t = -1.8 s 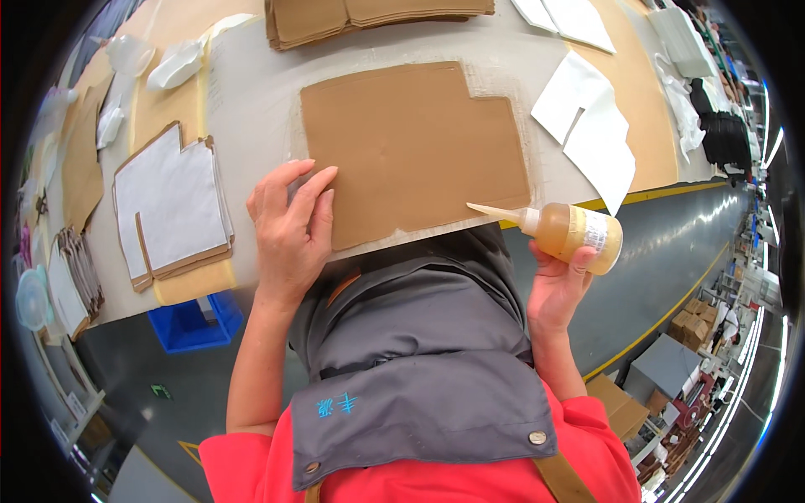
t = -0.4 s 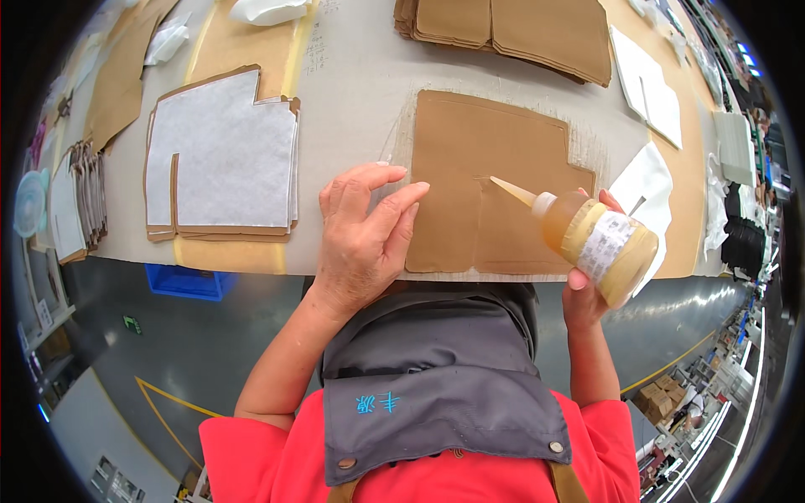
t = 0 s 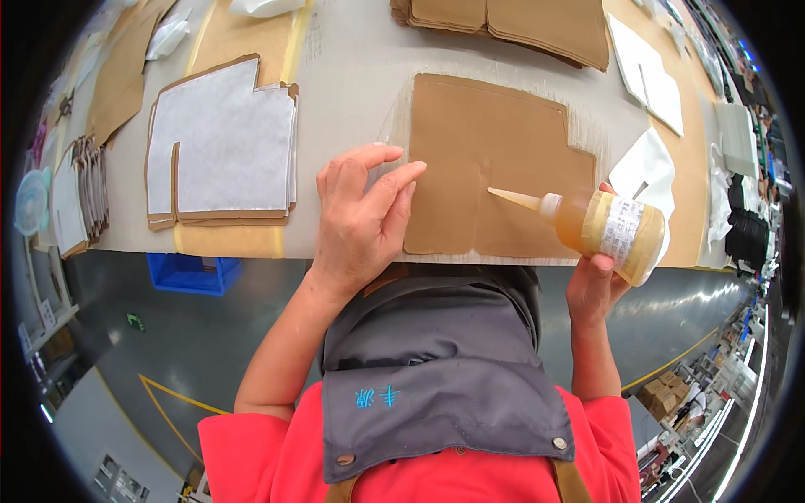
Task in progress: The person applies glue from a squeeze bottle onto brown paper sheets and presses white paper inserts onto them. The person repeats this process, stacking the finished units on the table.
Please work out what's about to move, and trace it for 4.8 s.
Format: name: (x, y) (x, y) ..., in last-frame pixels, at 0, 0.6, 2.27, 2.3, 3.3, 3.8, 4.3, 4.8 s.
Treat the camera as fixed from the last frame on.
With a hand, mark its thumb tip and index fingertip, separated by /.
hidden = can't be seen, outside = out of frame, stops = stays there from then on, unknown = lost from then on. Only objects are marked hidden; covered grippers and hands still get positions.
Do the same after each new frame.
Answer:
glue squeeze bottle: (604, 228) (597, 300) (545, 249) (544, 246) (545, 108) (544, 210) (649, 216) (690, 204)
left hand: (401, 187)/(418, 169) (401, 182)/(412, 164) (399, 180)/(415, 161) (399, 180)/(414, 161) (380, 178)/(399, 156) (380, 172)/(400, 153) (371, 174)/(390, 154) (358, 173)/(373, 154)
right hand: (600, 259)/(630, 194) (580, 338)/(634, 254) (563, 276)/(571, 194) (562, 274)/(567, 192) (583, 128)/(559, 96) (564, 244)/(562, 165) (687, 235)/(653, 182) (688, 180)/(705, 177)

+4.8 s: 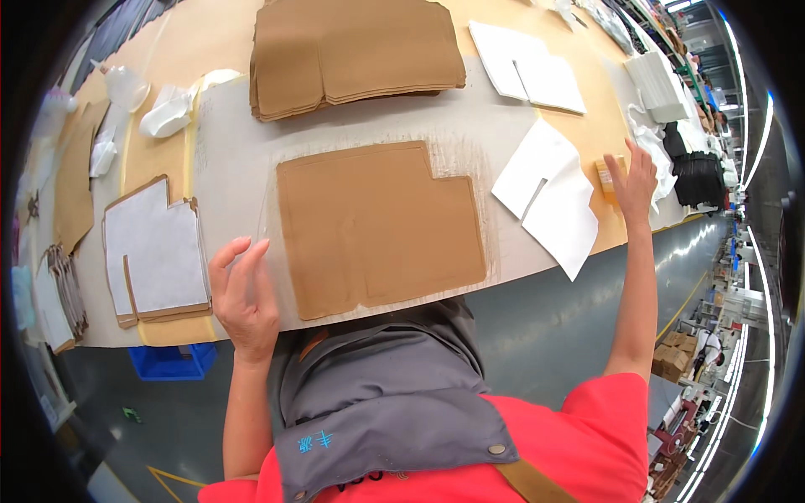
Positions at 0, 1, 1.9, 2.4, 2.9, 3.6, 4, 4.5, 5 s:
white slotted paper insert: (551, 197) (581, 212) (384, 245) (388, 240) (389, 239) (396, 235) stops
left hand: (254, 262)/(260, 244) (595, 218)/(598, 219) (308, 232)/(309, 206) (313, 219)/(313, 196) (316, 219)/(320, 198) (314, 244)/(294, 195) (318, 241)/(301, 201) (320, 244)/(298, 197) (323, 268)/(296, 208)
right hand: (603, 152)/(624, 141) (671, 221)/(647, 165) (468, 237)/(463, 217) (465, 226)/(463, 210) (463, 226)/(461, 209) (468, 221)/(466, 205) stops

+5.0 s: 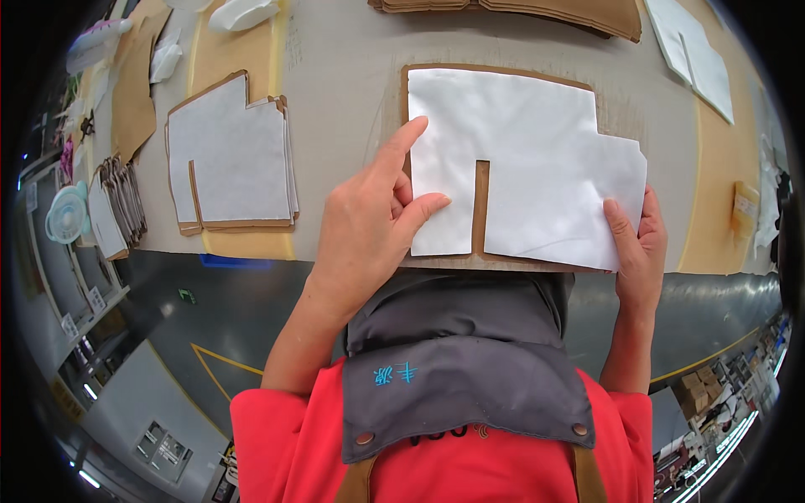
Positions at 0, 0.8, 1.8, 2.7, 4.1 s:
white slotted paper insert: (522, 170) (519, 170) (508, 153) (516, 165) (516, 165)
left hand: (442, 201)/(421, 123) (399, 180)/(402, 125) (585, 217)/(614, 192) (549, 170)/(566, 115) (468, 122)/(451, 60)
right hand: (611, 198)/(614, 174) (605, 208)/(618, 179) (611, 232)/(636, 197) (584, 243)/(609, 173) (461, 146)/(487, 67)

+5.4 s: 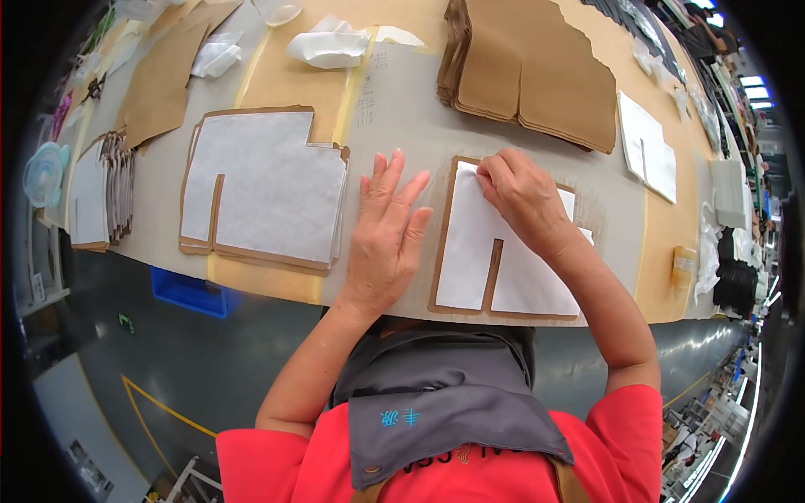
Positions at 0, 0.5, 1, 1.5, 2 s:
white backing paper: hidden (511, 242) (514, 242) (537, 317) (635, 373)
left hand: (425, 209)/(424, 175) (459, 212)/(458, 177) (475, 201)/(470, 189) (472, 200)/(465, 176) (468, 183)/(475, 159)
right hand: (490, 178)/(493, 176) (495, 187)/(498, 181) (508, 199)/(514, 185) (547, 361)/(545, 359) (705, 372)/(724, 353)

